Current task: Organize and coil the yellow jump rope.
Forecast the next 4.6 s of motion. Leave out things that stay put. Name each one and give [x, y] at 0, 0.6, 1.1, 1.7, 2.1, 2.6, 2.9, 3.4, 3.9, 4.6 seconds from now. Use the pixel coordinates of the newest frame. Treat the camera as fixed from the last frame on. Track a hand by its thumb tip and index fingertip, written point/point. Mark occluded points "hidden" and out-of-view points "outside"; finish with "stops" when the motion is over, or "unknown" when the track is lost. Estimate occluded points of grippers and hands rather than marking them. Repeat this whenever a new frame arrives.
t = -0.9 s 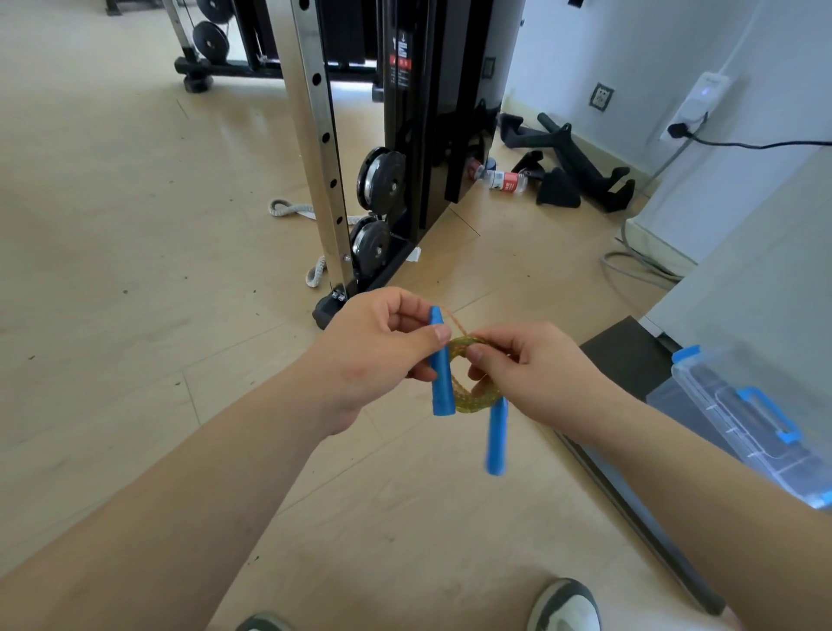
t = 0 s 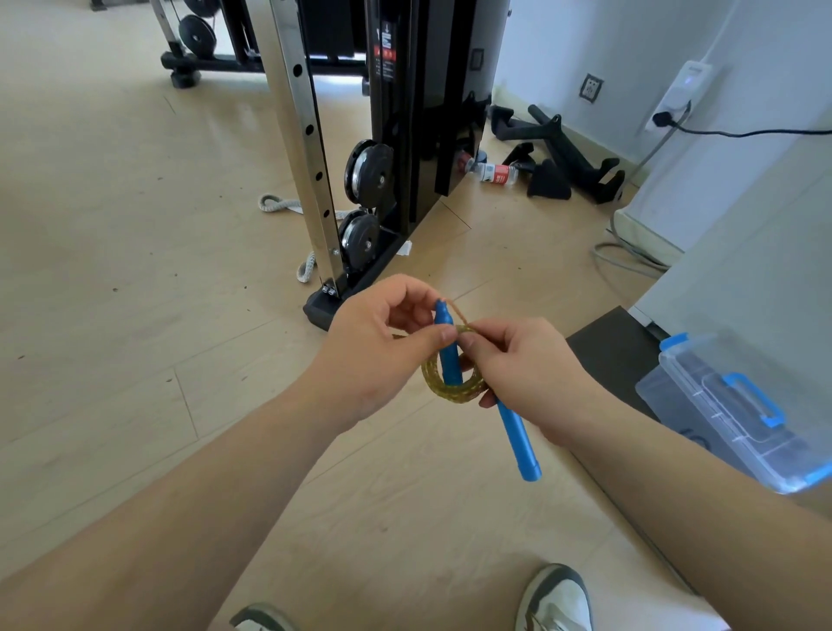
yellow jump rope with blue handles: [456, 367] [462, 355] [450, 363] [455, 369] [479, 367] [466, 375] [462, 378] [435, 358] [452, 381] [470, 380]
left hand: [450, 330]/[444, 308] [453, 347]/[457, 338] [437, 355]/[466, 328] [453, 367]/[466, 326] [427, 376]/[463, 353] [417, 381]/[450, 362] [461, 360]/[458, 356] [431, 342]/[430, 339] [444, 365]/[443, 361] [463, 364]/[460, 368]
right hand: [467, 328]/[448, 349] [473, 318]/[453, 329] [453, 342]/[434, 350] [464, 342]/[442, 345] [490, 339]/[466, 339] [473, 351]/[453, 358] [469, 353]/[441, 345] [485, 366]/[478, 375] [476, 354]/[470, 352] [473, 323]/[470, 324]

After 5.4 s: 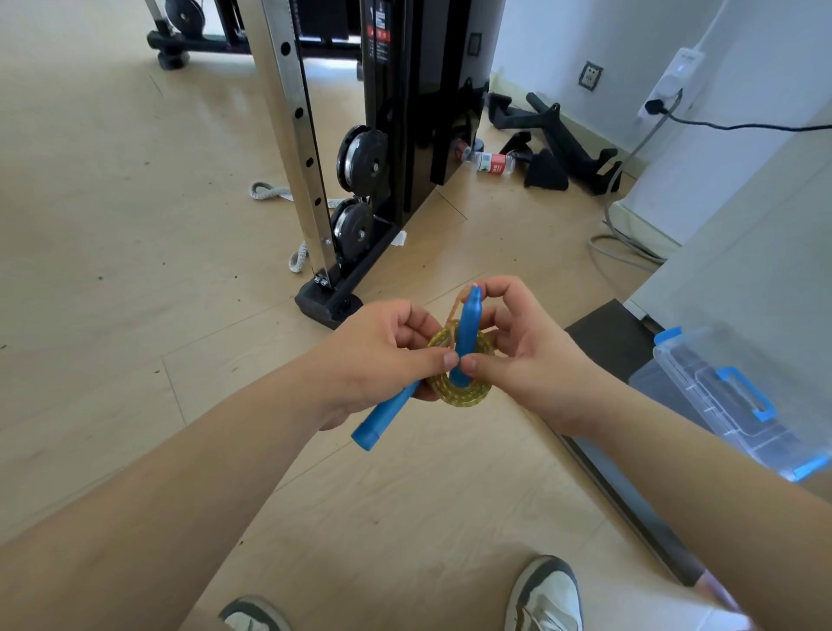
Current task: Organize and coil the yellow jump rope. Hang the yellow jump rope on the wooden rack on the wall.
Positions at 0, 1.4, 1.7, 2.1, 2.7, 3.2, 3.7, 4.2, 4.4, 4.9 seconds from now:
yellow jump rope with blue handles: [460, 367] [461, 354] [484, 321] outside hidden hidden outside outside outside outside
left hand: [457, 354]/[443, 340] [449, 333]/[448, 328] [473, 299]/[475, 292] outside unknown
right hand: [462, 368]/[464, 309] [489, 374]/[462, 344] [529, 338]/[498, 321] outside unknown

